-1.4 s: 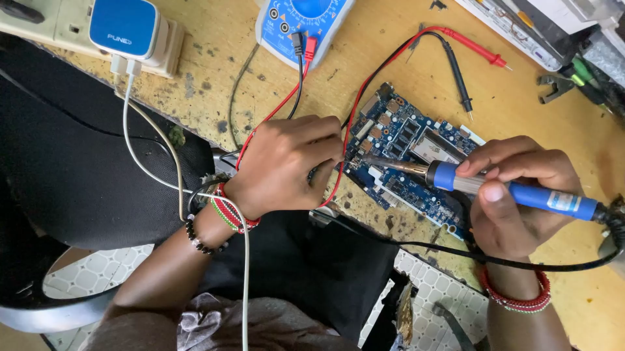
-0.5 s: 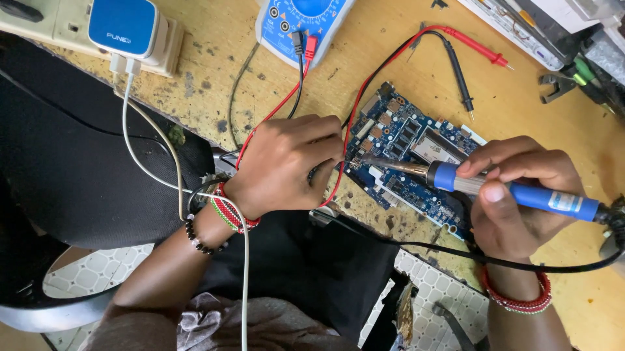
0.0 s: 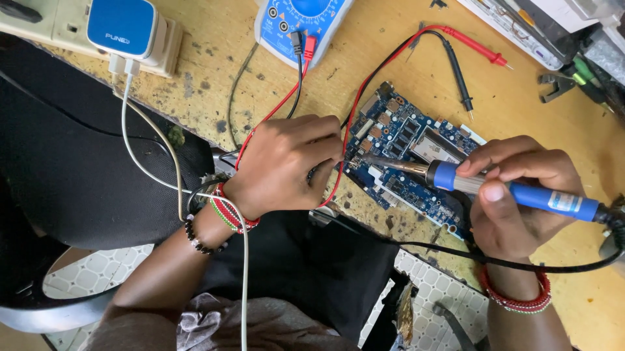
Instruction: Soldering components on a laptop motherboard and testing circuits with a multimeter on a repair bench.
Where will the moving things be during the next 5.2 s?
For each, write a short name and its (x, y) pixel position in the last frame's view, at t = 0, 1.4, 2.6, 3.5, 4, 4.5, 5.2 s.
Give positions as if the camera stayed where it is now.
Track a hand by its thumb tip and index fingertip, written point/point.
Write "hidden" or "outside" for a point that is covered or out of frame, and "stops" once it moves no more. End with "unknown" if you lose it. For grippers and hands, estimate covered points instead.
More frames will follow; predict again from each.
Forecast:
blue soldering iron: (483, 185) (484, 187) (485, 187) (505, 185) (516, 175) (511, 169) (505, 169)
left hand: (322, 153)/(325, 166) (326, 150)/(325, 165) (328, 149)/(325, 165) (328, 139)/(343, 147) (337, 164)/(345, 171) (319, 165)/(327, 184) (323, 163)/(334, 177)
right hand: (490, 182)/(501, 175) (489, 183)/(500, 178) (490, 185)/(498, 179) (521, 183)/(534, 174) (540, 173)/(553, 162) (528, 159)/(541, 158) (522, 158)/(532, 158)

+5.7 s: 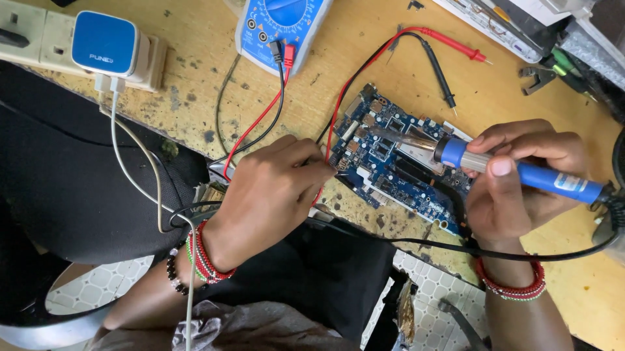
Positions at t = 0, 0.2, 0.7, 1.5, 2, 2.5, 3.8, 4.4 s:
blue soldering iron: (486, 165) (485, 163) (486, 164) (476, 165) (479, 166) (475, 166) (471, 167) (470, 170)
left hand: (312, 170)/(324, 182) (313, 172)/(319, 188) (321, 168)/(329, 182) (330, 167)/(337, 165) (322, 164)/(330, 173) stops
right hand: (497, 152)/(511, 150) (496, 152)/(512, 151) (495, 152)/(514, 151) (484, 153)/(500, 152) (489, 158)/(504, 155) (487, 153)/(503, 149) (483, 153)/(498, 155) (481, 162)/(496, 156)

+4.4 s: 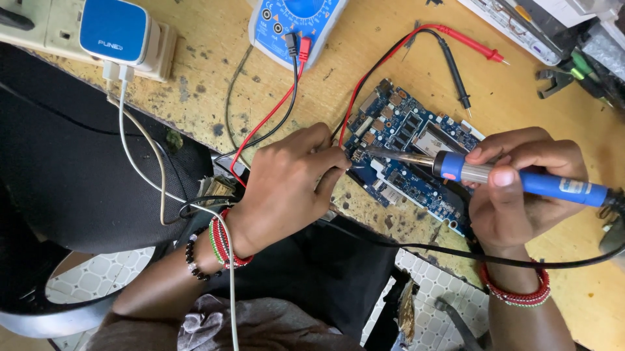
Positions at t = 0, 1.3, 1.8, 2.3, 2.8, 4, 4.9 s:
blue soldering iron: (486, 175) (485, 177) (485, 177) (484, 177) (484, 177) (559, 128) (570, 111)
black tweezers: hidden hidden hidden hidden hidden (354, 46) (343, 64)
left hand: (328, 162)/(340, 175) (328, 163)/(340, 175) (329, 163)/(341, 173) (327, 164)/(339, 175) (327, 162)/(341, 174) (344, 112)/(394, 74) (386, 97)/(412, 89)
right hand: (499, 167)/(514, 161) (498, 173)/(510, 166) (498, 172)/(508, 166) (498, 170)/(510, 167) (499, 171)/(510, 165) (570, 147)/(566, 137) (562, 125)/(562, 114)

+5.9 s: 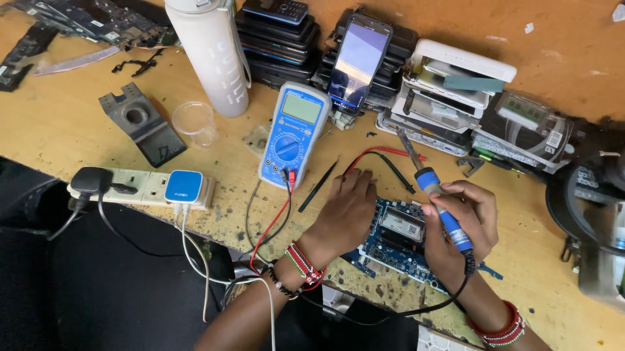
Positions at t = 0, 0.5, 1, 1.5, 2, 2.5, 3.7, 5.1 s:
blue soldering iron: (436, 195) (436, 193) (447, 191) (452, 186) (451, 186) (374, 112) (417, 255) (385, 249)
left hand: (363, 207)/(372, 184) (367, 204)/(374, 191) (365, 194)/(380, 167) (398, 203)/(395, 189) (386, 231)/(386, 223) outside outside (343, 274)/(343, 271)
right hand: (430, 200)/(434, 195) (429, 200)/(435, 193) (428, 202)/(418, 203) (429, 202)/(418, 192) (409, 210)/(413, 210) (343, 148)/(349, 134) (404, 282)/(409, 257) (352, 265)/(365, 265)

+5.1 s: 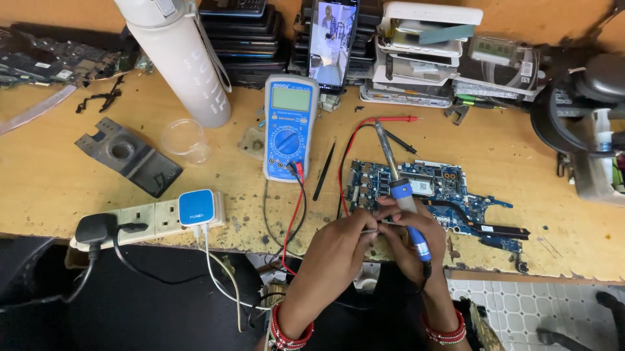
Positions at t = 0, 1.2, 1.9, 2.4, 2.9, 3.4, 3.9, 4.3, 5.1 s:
blue soldering iron: (405, 202) (407, 203) (421, 214) (428, 216) (438, 223) (441, 222) (437, 220) (450, 237) (440, 230)
silver solder wire: (369, 231) (370, 215) (334, 199) (336, 200) (333, 202) (337, 207) (338, 206) (338, 208) (341, 211)
left hand: (373, 236)/(373, 233) (369, 215)/(370, 217) (343, 200)/(343, 201) (343, 201)/(343, 205) (344, 198)/(345, 201) (348, 204)/(347, 205) (349, 203)/(348, 205) (350, 204)/(351, 206) (348, 210)/(350, 214)
right hand: (377, 226)/(391, 222) (380, 219)/(387, 215) (407, 220)/(416, 214) (419, 223)/(425, 212) (442, 233)/(446, 224) (445, 233)/(448, 220) (442, 230)/(443, 217) (463, 248)/(458, 236) (452, 231)/(441, 227)

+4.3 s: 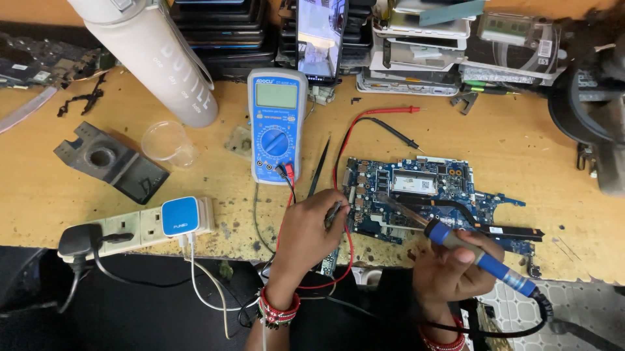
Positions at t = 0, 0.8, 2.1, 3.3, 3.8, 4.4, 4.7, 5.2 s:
blue soldering iron: (454, 242) (444, 235) stops
right hand: (469, 256)/(464, 240) (456, 238)/(445, 231) (454, 239)/(443, 232) (456, 242)/(446, 234) stops

